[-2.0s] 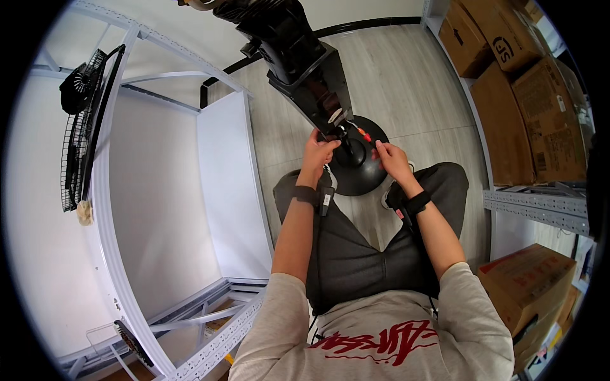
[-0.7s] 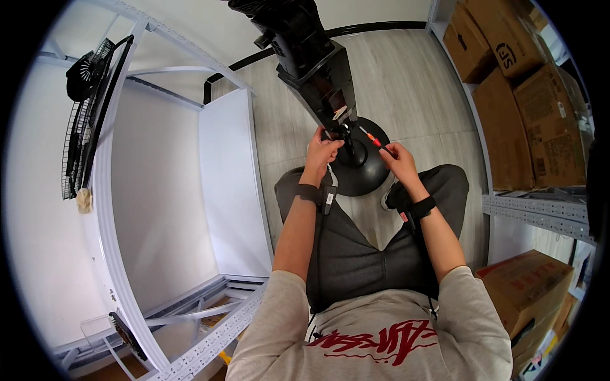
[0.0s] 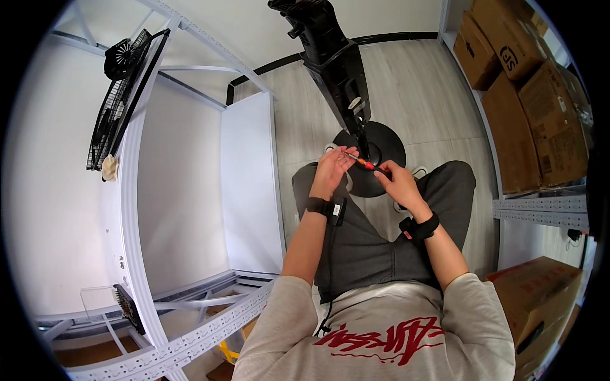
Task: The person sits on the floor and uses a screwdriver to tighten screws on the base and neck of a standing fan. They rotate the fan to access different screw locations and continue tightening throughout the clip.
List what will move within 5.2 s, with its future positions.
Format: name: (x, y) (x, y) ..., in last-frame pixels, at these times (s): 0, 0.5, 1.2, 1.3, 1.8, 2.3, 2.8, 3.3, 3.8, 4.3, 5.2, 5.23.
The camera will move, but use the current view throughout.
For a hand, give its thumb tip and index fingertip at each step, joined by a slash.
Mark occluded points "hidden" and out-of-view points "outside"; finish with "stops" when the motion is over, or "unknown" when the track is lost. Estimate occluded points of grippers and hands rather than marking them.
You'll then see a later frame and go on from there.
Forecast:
red and black screwdriver: (370, 166) (371, 167) (375, 166) (376, 166) (377, 165) (377, 163) (374, 163) (379, 157) (373, 153) stops
left hand: (338, 148)/(345, 148) (340, 148)/(349, 145) (344, 150)/(349, 149) (344, 149)/(349, 149) (353, 154)/(358, 151) (345, 147)/(350, 147) (346, 147)/(351, 147) (356, 141)/(359, 140) (353, 140)/(352, 134) (353, 139)/(345, 121) stops
right hand: (376, 173)/(383, 171) (377, 175)/(384, 173) (380, 173)/(387, 171) (380, 173)/(388, 171) (382, 172)/(389, 170) (382, 172)/(389, 168) (381, 171)/(387, 166) (382, 165)/(386, 167) (376, 160)/(380, 163) (377, 155)/(382, 155) (378, 151)/(379, 159) (377, 152)/(379, 160)

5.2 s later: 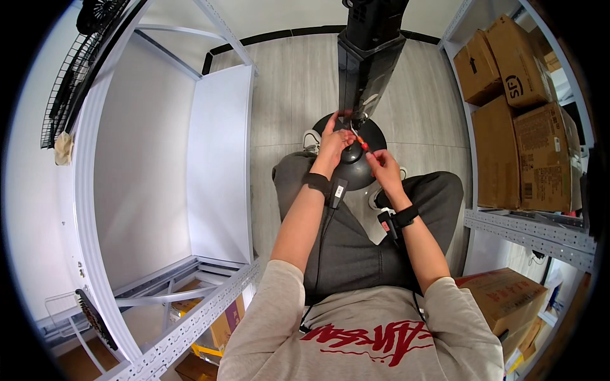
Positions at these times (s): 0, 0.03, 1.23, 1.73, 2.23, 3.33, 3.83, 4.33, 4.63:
red and black screwdriver: (366, 147) (366, 147) (365, 146) (366, 146) (365, 146) (372, 157) (371, 164) stops
left hand: (346, 131)/(341, 113) (346, 131)/(341, 113) (348, 131)/(341, 112) (346, 130)/(340, 113) (347, 131)/(341, 113) (341, 136)/(343, 131) (340, 141)/(343, 135) (344, 143)/(347, 137) (345, 143)/(348, 137)
right hand: (370, 150)/(368, 158) (370, 151)/(368, 159) (369, 153)/(371, 156) (368, 154)/(370, 158) (370, 152)/(370, 157) (377, 170)/(384, 166) (377, 176)/(385, 171) stops

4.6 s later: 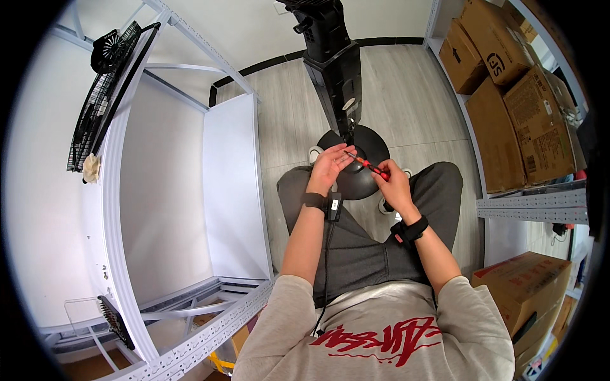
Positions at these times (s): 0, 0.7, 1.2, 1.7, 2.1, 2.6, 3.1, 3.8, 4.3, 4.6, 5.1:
red and black screwdriver: (367, 164) (368, 163) (367, 162) (367, 163) (366, 160) (367, 160) (368, 162) (369, 141) (361, 137) stops
left hand: (342, 150)/(345, 145) (339, 145)/(347, 144) (340, 147)/(345, 142) (341, 147)/(345, 145) (337, 145)/(341, 144) (339, 146)/(342, 144) (342, 146)/(345, 145) (333, 137)/(326, 125) (336, 135)/(330, 120) stops
right hand: (374, 174)/(381, 169) (375, 173)/(382, 169) (375, 173)/(382, 168) (376, 173)/(381, 165) (375, 171)/(381, 164) (377, 171)/(383, 165) (379, 172)/(381, 165) (376, 152)/(384, 146) (369, 150)/(378, 145) (368, 150)/(377, 145) (365, 150)/(374, 142)

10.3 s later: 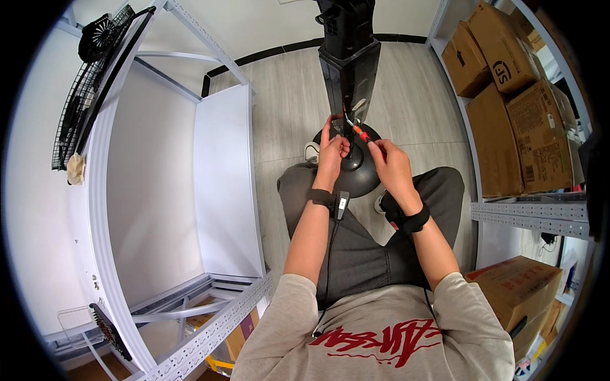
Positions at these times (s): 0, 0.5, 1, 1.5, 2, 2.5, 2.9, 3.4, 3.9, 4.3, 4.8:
red and black screwdriver: (365, 137) (365, 137) (369, 139) (368, 160) (366, 161) (367, 160) (392, 149) (395, 130) (389, 121) stops
left hand: (339, 135)/(332, 117) (339, 135)/(331, 118) (338, 135)/(331, 121) (337, 138)/(340, 135) (339, 138)/(347, 137) (342, 136)/(350, 138) (333, 134)/(339, 133) (338, 135)/(330, 120) stops
right hand: (371, 148)/(378, 144) (371, 148)/(378, 141) (376, 151)/(382, 143) (376, 171)/(382, 163) (373, 171)/(379, 163) (375, 171)/(381, 162) (395, 160)/(401, 154) (400, 140)/(406, 134) (394, 133)/(401, 126) (393, 128)/(400, 124) (394, 130)/(400, 131)

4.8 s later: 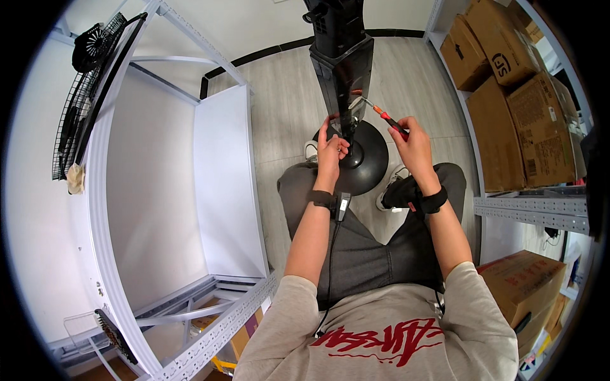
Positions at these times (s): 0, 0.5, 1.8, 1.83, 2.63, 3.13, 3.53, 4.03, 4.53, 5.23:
red and black screwdriver: (385, 116) (384, 117) (385, 115) (385, 115) (393, 133) (374, 160) stops
left hand: (336, 135)/(329, 119) (336, 135)/(329, 119) (337, 134)/(329, 118) (337, 134)/(329, 118) (336, 140)/(335, 132) (339, 140)/(344, 135) stops
right hand: (392, 127)/(398, 127) (390, 128)/(399, 128) (391, 123)/(395, 126) (391, 124)/(394, 127) (398, 144)/(401, 146) (380, 167)/(386, 165) stops

